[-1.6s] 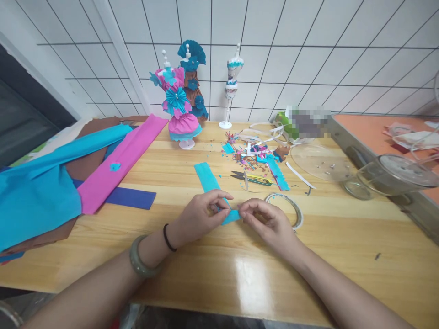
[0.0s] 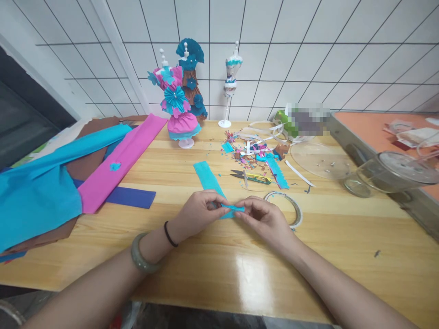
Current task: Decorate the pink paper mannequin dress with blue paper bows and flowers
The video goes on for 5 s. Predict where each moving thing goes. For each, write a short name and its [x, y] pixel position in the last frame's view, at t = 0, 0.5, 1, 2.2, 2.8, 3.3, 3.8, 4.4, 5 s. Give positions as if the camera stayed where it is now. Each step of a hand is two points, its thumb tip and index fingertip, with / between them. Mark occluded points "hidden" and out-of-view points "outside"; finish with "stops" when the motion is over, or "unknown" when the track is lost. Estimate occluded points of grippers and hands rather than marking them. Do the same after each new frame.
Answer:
long turquoise crepe paper strip: [220, 193] [220, 193] [220, 193] [217, 190] [217, 191] [213, 187] [217, 193] [216, 190] [216, 189]

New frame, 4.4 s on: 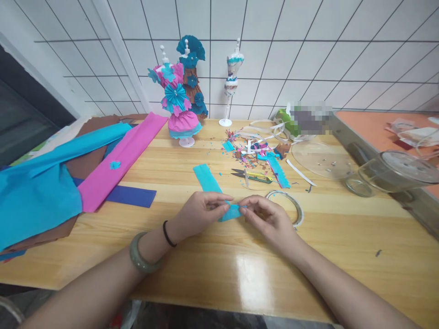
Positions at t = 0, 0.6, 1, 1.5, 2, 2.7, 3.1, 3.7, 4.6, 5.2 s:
left hand: [228, 208]/[234, 203] [232, 210]/[232, 206] [230, 209]/[233, 205] [229, 207]/[231, 207] [232, 211]/[234, 209] [231, 212]/[233, 210] [231, 211]/[234, 208] [230, 209]/[231, 209] [228, 213]/[233, 214] [230, 215]/[231, 214]

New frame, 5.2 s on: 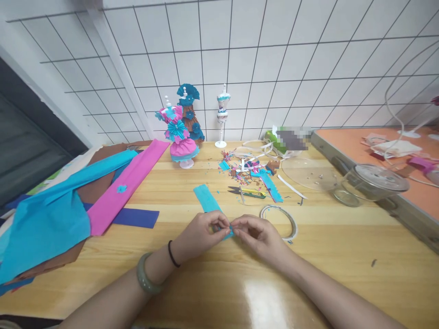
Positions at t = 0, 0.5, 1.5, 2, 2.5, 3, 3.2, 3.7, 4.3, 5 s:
left hand: [228, 230]/[229, 230] [225, 226]/[228, 225] [229, 227]/[231, 224] [229, 226]/[230, 223] [228, 225]/[230, 221] [228, 225]/[230, 223] [230, 228]/[231, 223] [230, 226]/[230, 227] [230, 228]/[230, 228] [228, 225]/[228, 223]

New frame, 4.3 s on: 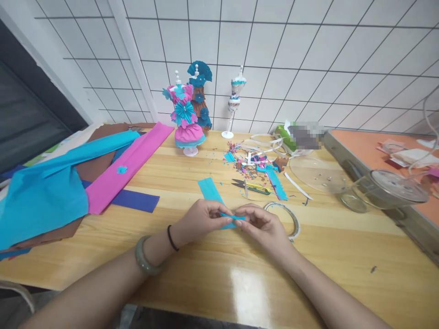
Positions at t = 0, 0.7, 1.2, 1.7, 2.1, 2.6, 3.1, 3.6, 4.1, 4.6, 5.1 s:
left hand: [232, 220]/[232, 220] [230, 218]/[230, 216] [229, 213]/[229, 212] [226, 214]/[228, 213] [232, 220]/[225, 217] [231, 220]/[232, 221] [227, 217]/[226, 228] [227, 220]/[230, 224] [228, 216]/[229, 213] stops

